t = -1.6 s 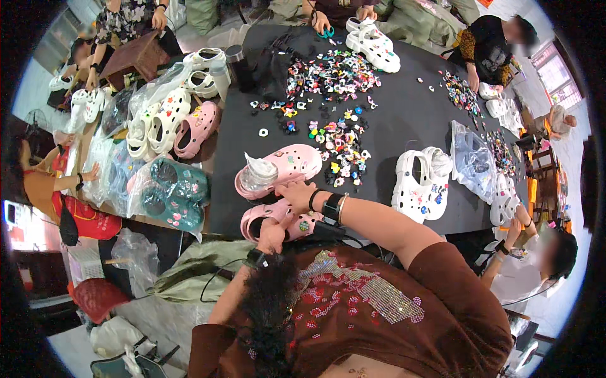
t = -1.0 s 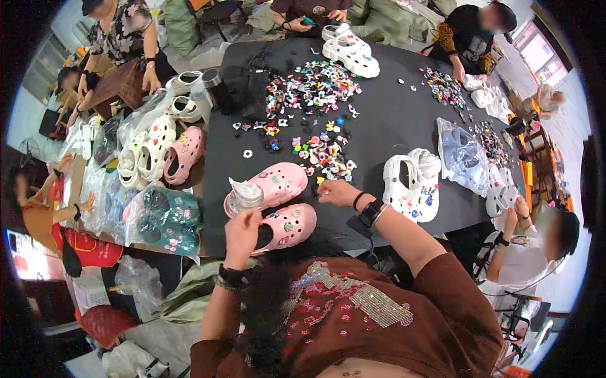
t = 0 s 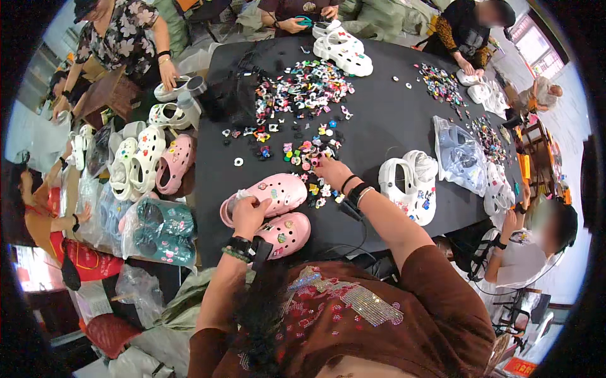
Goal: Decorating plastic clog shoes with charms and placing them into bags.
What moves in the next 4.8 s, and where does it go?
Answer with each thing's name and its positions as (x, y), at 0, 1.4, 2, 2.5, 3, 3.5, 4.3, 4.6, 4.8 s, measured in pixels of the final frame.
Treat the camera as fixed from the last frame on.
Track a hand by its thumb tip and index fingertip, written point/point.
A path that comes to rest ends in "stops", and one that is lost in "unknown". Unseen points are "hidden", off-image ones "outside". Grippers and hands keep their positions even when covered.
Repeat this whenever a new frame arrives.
small shoe charm: (316, 167) (273, 196) hidden hidden hidden hidden hidden hidden hidden
left hand: (270, 200)/(259, 207) (266, 198)/(261, 202) (264, 200)/(260, 204) (261, 206)/(251, 201) (272, 207)/(264, 210) (273, 213)/(272, 212) (277, 210)/(271, 206) stops
right hand: (322, 176)/(321, 174) (283, 203)/(275, 195) (278, 201)/(266, 185) (283, 207)/(275, 200) (284, 211)/(281, 206) (283, 210)/(282, 204) (283, 211)/(278, 182) stops

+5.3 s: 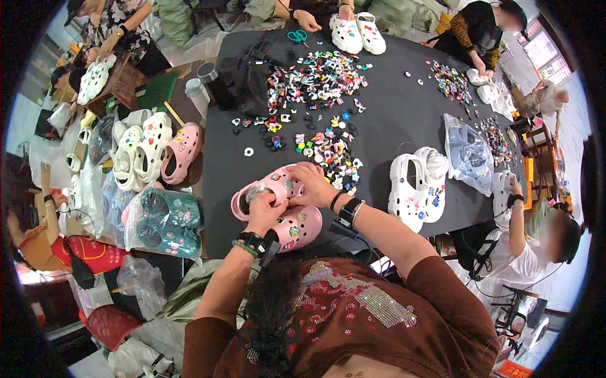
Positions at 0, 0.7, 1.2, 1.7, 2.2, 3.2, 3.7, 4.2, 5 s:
pink clog with paper stuffing: (275, 190) (275, 190) (277, 189) (268, 198) (269, 199) (125, 132) hidden hidden (108, 150)
pink clog with charms: (289, 229) (289, 229) (289, 229) (283, 234) (283, 230) (113, 150) hidden hidden (99, 167)
left hand: (286, 202)/(277, 204) (287, 201)/(274, 205) (263, 216)/(260, 205) (267, 228)/(260, 202) (260, 220)/(262, 212) (108, 163)/(108, 162) unknown
right hand: (292, 201)/(288, 171) (292, 202)/(290, 176) (309, 191)/(307, 171) (354, 208)/(356, 194) (353, 216)/(359, 195) (341, 217)/(356, 196) (338, 217)/(353, 197) (341, 212)/(350, 198) (420, 183)/(423, 176)

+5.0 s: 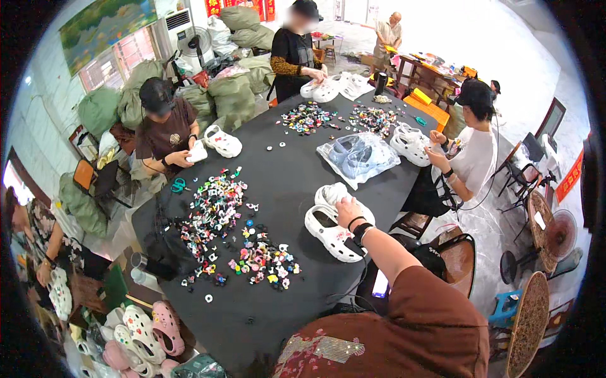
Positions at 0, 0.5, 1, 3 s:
pair of white clogs with blue charms: (339, 222) (297, 253) (250, 315) (253, 312)
teal clogs in a clear bag: (197, 368) outside outside (356, 124)
right hand: (340, 216)/(338, 208) (308, 248)/(301, 243) (249, 314)/(243, 312) (360, 131)/(359, 131)

